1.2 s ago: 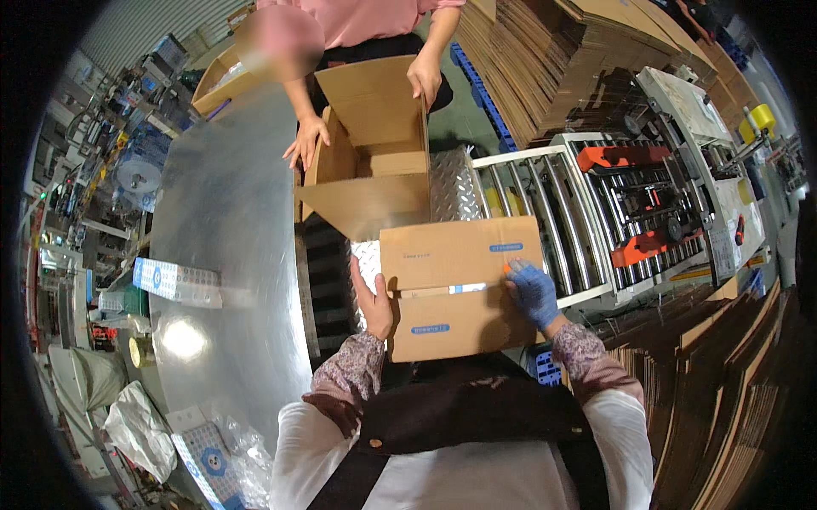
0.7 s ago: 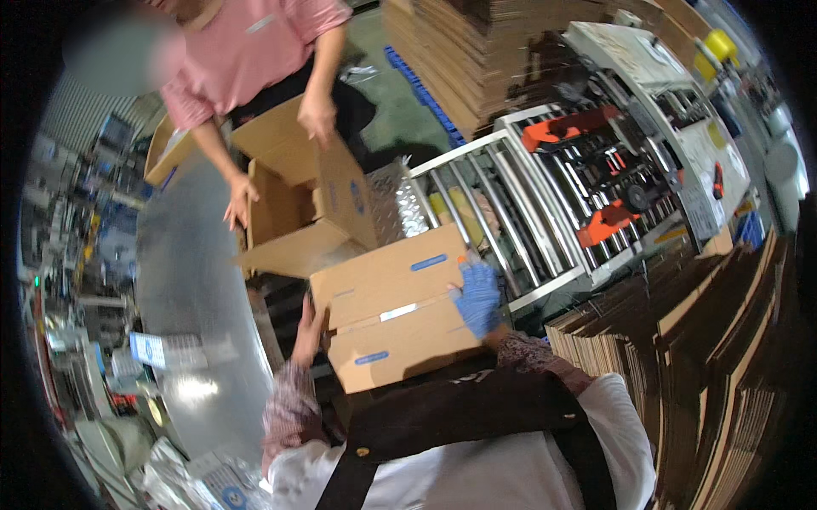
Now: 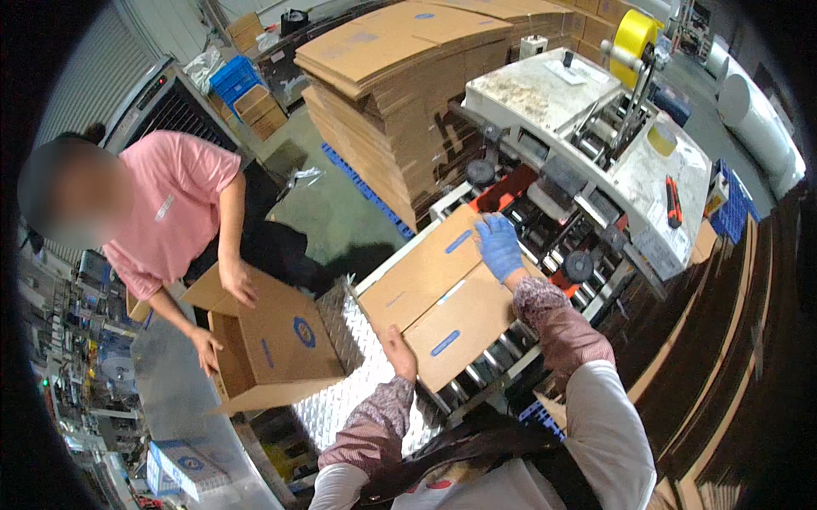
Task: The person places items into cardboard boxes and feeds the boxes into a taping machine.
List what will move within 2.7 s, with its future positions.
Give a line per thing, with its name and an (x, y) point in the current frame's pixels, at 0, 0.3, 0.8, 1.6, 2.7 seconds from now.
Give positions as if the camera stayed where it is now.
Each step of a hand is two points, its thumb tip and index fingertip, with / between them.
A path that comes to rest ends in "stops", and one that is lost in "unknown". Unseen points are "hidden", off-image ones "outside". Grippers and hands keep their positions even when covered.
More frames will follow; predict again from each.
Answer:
closed cardboard box with blue labels: (447, 296) (509, 244) (541, 274) (541, 274) hidden
left hand: (400, 327)/(394, 319) (449, 267)/(431, 257) (425, 435)/(426, 431) (365, 447)/(365, 437) (218, 468)/(201, 476)
right hand: (486, 235)/(486, 225) (482, 251)/(476, 236) (490, 370)/(494, 347) unknown

